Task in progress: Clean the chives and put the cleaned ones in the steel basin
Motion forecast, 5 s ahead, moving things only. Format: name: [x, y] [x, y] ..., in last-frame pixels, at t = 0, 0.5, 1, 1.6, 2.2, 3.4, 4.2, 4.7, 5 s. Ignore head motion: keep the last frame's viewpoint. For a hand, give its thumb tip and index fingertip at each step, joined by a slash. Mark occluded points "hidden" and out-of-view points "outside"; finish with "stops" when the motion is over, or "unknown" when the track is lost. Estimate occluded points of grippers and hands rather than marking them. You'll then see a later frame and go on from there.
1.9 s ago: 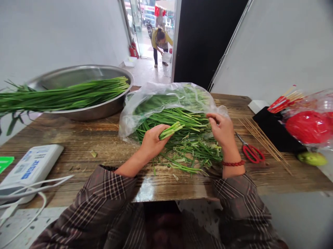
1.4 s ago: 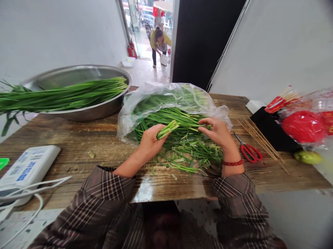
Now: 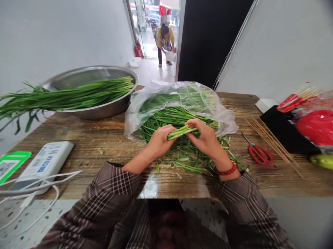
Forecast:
bunch of green chives: [175, 133] [165, 127] [175, 133] [178, 132] [173, 128] [178, 135] [171, 128] [175, 133] [177, 137]
left hand: [178, 134]/[174, 141] [174, 127]/[173, 130] [178, 134]/[174, 140] [179, 133]/[175, 139] [178, 132]/[173, 135] [177, 136]/[177, 138] [176, 131]/[174, 135] [178, 135]/[178, 136] [174, 140]/[180, 137]
right hand: [187, 133]/[184, 126] [197, 126]/[194, 125] [191, 131]/[186, 130] [186, 128]/[183, 127] [196, 127]/[194, 129] [189, 125]/[187, 130] [210, 114]/[206, 119] [192, 126]/[188, 126] [188, 129]/[186, 130]

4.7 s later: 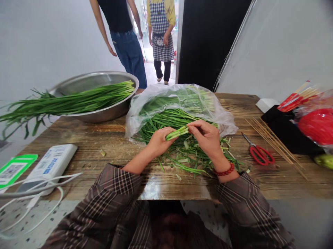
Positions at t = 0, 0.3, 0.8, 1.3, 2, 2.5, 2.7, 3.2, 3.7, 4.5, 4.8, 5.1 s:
bunch of green chives: [174, 134] [176, 138] [144, 124] [72, 105] [78, 128] [122, 138] [96, 153] [85, 147] hidden [63, 100] [57, 101] [57, 101]
left hand: [178, 136]/[178, 138] [174, 142]/[180, 138] [145, 109]/[150, 115] [7, 61]/[24, 75] [36, 35]/[56, 65] [155, 91]/[155, 92] [142, 94]/[145, 99] [129, 97]/[132, 100] outside [123, 99]/[116, 97] [137, 91]/[138, 89] [164, 123]/[169, 119]
right hand: [190, 127]/[187, 127] [187, 131]/[184, 132] [184, 129]/[183, 113] [165, 139]/[167, 123] [204, 104]/[195, 96] [151, 133]/[155, 132] [155, 148]/[156, 126] [174, 138]/[173, 126] [196, 157]/[192, 149] [192, 160]/[187, 154] [196, 159]/[191, 153] [203, 133]/[197, 123]

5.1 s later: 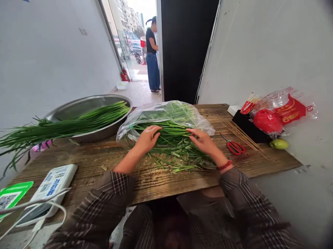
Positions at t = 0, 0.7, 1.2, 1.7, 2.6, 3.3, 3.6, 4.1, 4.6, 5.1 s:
small bunch of green chives: hidden [175, 129] [171, 134] [171, 138] [159, 135] [168, 139] [168, 140] [167, 138] [168, 140] [164, 140]
left hand: [160, 133]/[163, 129] [165, 137]/[167, 131] [164, 135]/[166, 129] [169, 141]/[168, 144] [161, 133]/[164, 130] [171, 138]/[170, 145] [172, 139]/[169, 147] [171, 138]/[169, 145] [172, 139]/[167, 147] [167, 140]/[167, 144]
right hand: [191, 136]/[186, 130] [190, 127]/[189, 128] [184, 134]/[184, 134] [189, 124]/[189, 128] [185, 129]/[183, 131] [181, 130]/[179, 133] [177, 135]/[178, 136] [175, 137]/[176, 131] [176, 139]/[175, 128] [178, 139]/[177, 141]

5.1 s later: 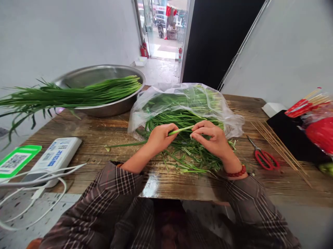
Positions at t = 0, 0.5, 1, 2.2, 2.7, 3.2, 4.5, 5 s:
small bunch of green chives: [175, 131] [178, 137] [180, 136] [173, 128] [169, 125] [176, 133] [178, 131] [179, 133]
left hand: [179, 132]/[177, 136] [182, 136]/[181, 139] [180, 136]/[180, 136] [177, 128]/[178, 128] [176, 125]/[176, 125] [181, 129]/[186, 124] [184, 132]/[181, 136] [185, 133]/[181, 140]
right hand: [194, 135]/[192, 136] [190, 132]/[189, 136] [204, 124]/[203, 131] [196, 138]/[194, 138] [206, 130]/[205, 128] [199, 132]/[198, 133] [204, 124]/[202, 117] [193, 133]/[191, 125]

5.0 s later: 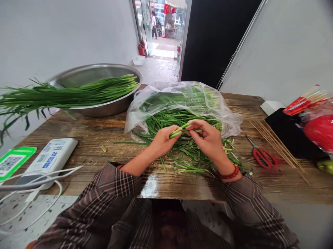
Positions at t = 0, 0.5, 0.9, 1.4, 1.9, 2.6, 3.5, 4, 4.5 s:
small bunch of green chives: [176, 132] [179, 136] [179, 137] [180, 138] [167, 126] [162, 122] [173, 130] [166, 124] [174, 133]
left hand: [183, 133]/[178, 140] [174, 137]/[178, 136] [172, 141]/[177, 138] [178, 139]/[180, 139] [174, 125]/[171, 126] [169, 122]/[171, 119] [177, 132]/[172, 138] [171, 125]/[169, 130] [172, 132]/[176, 130]
right hand: [191, 132]/[189, 124] [198, 129]/[196, 133] [188, 135]/[186, 132] [188, 131]/[187, 134] [212, 118]/[210, 124] [201, 129]/[200, 130] [189, 132]/[187, 129] [198, 134]/[199, 142] [203, 120]/[201, 121]

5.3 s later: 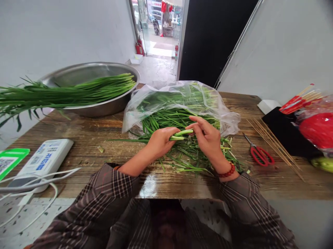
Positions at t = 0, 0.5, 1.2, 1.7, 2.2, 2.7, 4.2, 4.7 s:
small bunch of green chives: [177, 136] [162, 121] [171, 129] [169, 128] [171, 129] [173, 131] [165, 126] [176, 139]
left hand: [176, 137]/[180, 138] [169, 123]/[167, 124] [175, 129]/[173, 135] [173, 129]/[172, 136] [172, 129]/[171, 134] [173, 131]/[173, 134] [173, 125]/[172, 129] [176, 138]/[184, 132]
right hand: [196, 125]/[191, 118] [192, 131]/[193, 131] [198, 125]/[194, 124] [199, 123]/[200, 111] [189, 134]/[189, 130] [205, 119]/[203, 127] [204, 123]/[203, 124] [187, 133]/[188, 138]

